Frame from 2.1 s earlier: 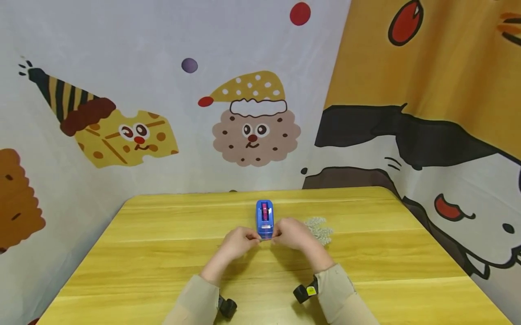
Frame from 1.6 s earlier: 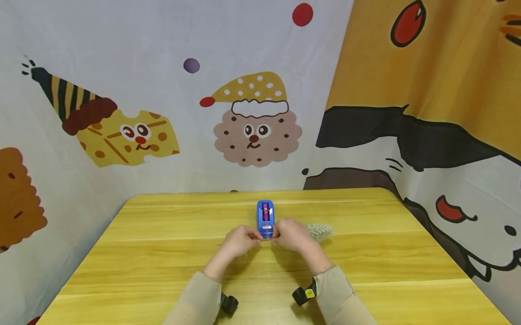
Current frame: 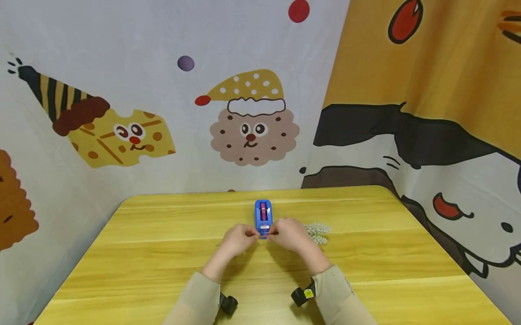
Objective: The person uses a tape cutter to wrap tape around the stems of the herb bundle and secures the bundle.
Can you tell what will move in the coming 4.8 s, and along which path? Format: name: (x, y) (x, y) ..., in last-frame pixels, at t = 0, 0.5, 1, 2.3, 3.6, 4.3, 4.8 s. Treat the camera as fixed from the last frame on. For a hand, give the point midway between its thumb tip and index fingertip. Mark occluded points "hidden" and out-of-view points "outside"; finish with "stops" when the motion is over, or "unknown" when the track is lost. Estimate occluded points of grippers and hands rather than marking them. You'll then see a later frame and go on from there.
left hand: (260, 239) (259, 240) (259, 240) (257, 213) (259, 208) stops

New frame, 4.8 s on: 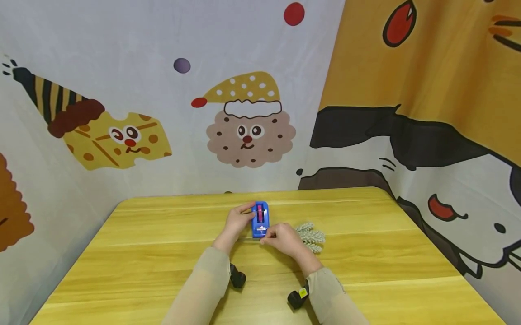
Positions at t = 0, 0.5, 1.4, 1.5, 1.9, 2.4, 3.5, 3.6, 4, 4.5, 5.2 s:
left hand: (255, 209) (256, 209) (256, 209) (255, 209) (255, 208) (252, 224) (249, 239) stops

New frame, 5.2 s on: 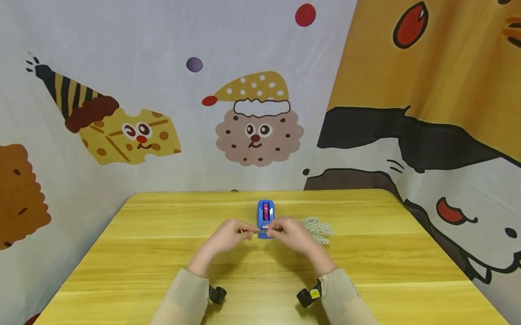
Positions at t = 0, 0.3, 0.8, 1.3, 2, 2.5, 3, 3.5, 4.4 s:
pale green herb bundle: (314, 231) (315, 231) (315, 230) (314, 229) (317, 228) (321, 239) (322, 248) stops
left hand: (257, 234) (258, 233) (258, 232) (258, 232) (258, 232) (259, 246) (254, 260) (254, 261) (247, 266)
right hand: (269, 235) (269, 233) (270, 231) (271, 235) (269, 234) (273, 245) (273, 256) (272, 258) (273, 261)

